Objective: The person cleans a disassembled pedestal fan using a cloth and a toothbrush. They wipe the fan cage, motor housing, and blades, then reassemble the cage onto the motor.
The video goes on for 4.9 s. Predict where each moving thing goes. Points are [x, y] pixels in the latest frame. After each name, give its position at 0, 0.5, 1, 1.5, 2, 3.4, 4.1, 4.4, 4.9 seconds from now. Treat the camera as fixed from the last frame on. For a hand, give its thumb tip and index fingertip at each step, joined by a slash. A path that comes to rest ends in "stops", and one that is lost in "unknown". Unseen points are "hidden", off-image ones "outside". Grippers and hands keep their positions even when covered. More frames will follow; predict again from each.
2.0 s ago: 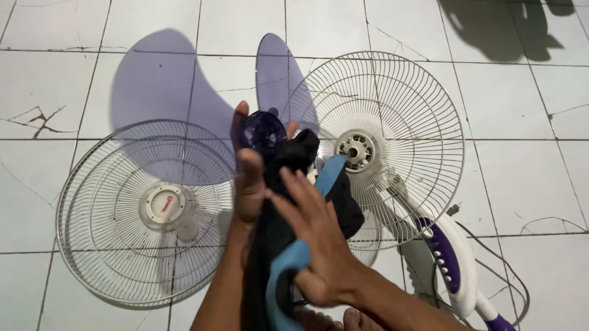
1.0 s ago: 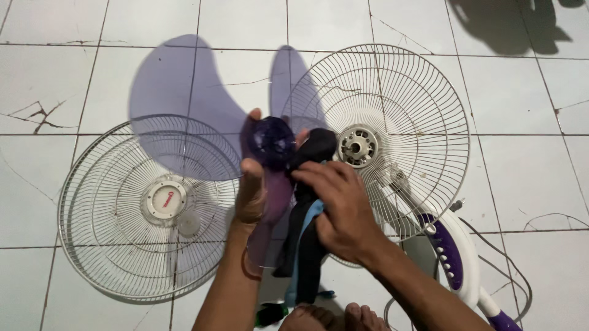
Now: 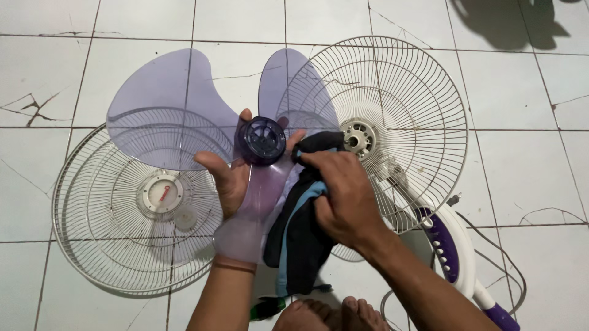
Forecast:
translucent purple fan blade: [262, 141] [258, 144] [255, 133] [256, 131] [255, 127] [296, 145] [232, 123] [226, 130] [266, 127]
black and blue cloth: [302, 213] [340, 156] [291, 183] [345, 184] [328, 187] [332, 190] [338, 202] [313, 233] [384, 160]
left hand: [197, 160]/[250, 114] [211, 166]/[246, 119] [197, 160]/[239, 113] [205, 151]/[240, 108] [198, 152]/[240, 98] [298, 145]/[296, 117] [216, 125]/[201, 101] [221, 138]/[192, 123] [207, 145]/[236, 98]
right hand: [329, 194]/[309, 157] [349, 164]/[348, 133] [294, 221]/[281, 188] [293, 215]/[285, 188] [316, 217]/[313, 190] [327, 186]/[333, 153] [345, 175]/[335, 163] [309, 212]/[313, 191] [374, 151]/[382, 138]

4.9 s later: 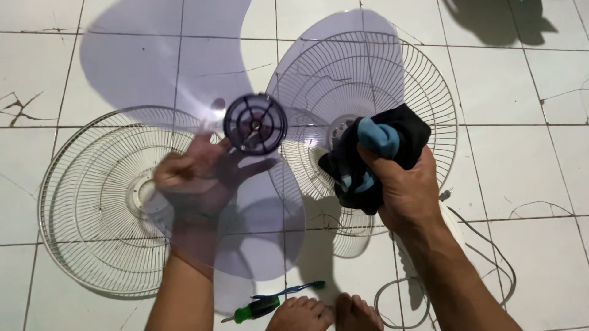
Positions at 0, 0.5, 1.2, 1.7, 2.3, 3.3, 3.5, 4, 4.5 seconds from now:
translucent purple fan blade: [255, 124] [245, 150] [265, 150] [278, 147] [266, 146] [262, 152] [270, 154] [267, 154] [264, 159]
black and blue cloth: [375, 156] [399, 155] [295, 166] [301, 149] [316, 184] [304, 184] [311, 189] [312, 182] [299, 181]
left hand: [195, 144]/[225, 95] [204, 141]/[233, 108] [249, 161]/[265, 126] [277, 174]/[277, 124] [258, 160]/[258, 121] [228, 178]/[247, 131] [235, 174]/[258, 131] [226, 168]/[253, 133] [220, 167]/[252, 134]
right hand: [365, 148]/[373, 134] [388, 125]/[415, 122] [297, 199]/[294, 162] [288, 191]/[288, 162] [279, 215]/[282, 179] [289, 216]/[271, 184] [285, 219]/[264, 185] [294, 211]/[283, 179] [291, 213]/[281, 188]

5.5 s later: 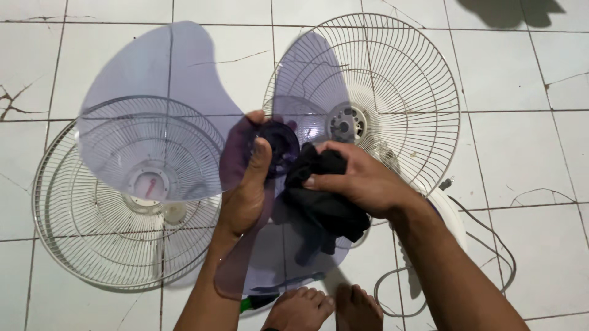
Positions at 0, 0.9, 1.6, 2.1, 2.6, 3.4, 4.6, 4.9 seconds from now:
translucent purple fan blade: [273, 149] [200, 127] [251, 145] [254, 165] [252, 151] [255, 139] [247, 139] [261, 146]
black and blue cloth: [324, 198] [297, 225] [354, 173] [352, 160] [293, 174] [298, 184] [282, 203] [306, 159]
left hand: [258, 140]/[262, 116] [198, 155]/[155, 139] [155, 177]/[244, 112] [215, 176]/[254, 122] [230, 156]/[243, 128] [245, 150]/[241, 118] [230, 149]/[236, 118] [242, 147]/[248, 121]
right hand: [308, 183]/[309, 169] [306, 189]/[307, 177] [363, 145]/[363, 136] [357, 136]/[364, 123] [285, 212]/[304, 152] [277, 220]/[271, 190] [279, 254]/[265, 196] [302, 168]/[307, 123]

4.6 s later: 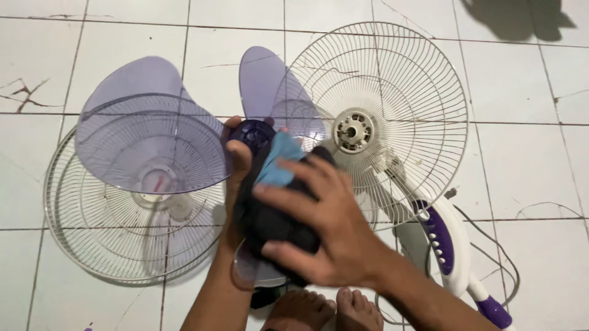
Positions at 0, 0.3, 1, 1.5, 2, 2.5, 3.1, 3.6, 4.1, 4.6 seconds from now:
translucent purple fan blade: [252, 141] [265, 148] [269, 137] [273, 140] [267, 140] [272, 141] [258, 138] [250, 132] [268, 138] [294, 109]
black and blue cloth: [283, 204] [309, 162] [294, 219] [313, 202] [308, 201] [293, 228] [306, 213] [328, 197] [350, 219] [365, 199]
left hand: [235, 150]/[242, 120] [247, 148]/[254, 123] [274, 149]/[258, 118] [278, 142]/[268, 120] [274, 149]/[262, 123] [281, 153]/[263, 120] [256, 143]/[243, 115] [231, 152]/[229, 104] [236, 142]/[255, 109] [247, 148]/[270, 133]
right hand: [279, 255]/[268, 197] [305, 170]/[311, 127] [319, 254]/[295, 179] [324, 164]/[345, 128] [301, 205]/[286, 173] [288, 244]/[276, 218] [294, 219]/[289, 193] [322, 204]/[320, 183] [360, 188]/[340, 168] [357, 175]/[356, 158]

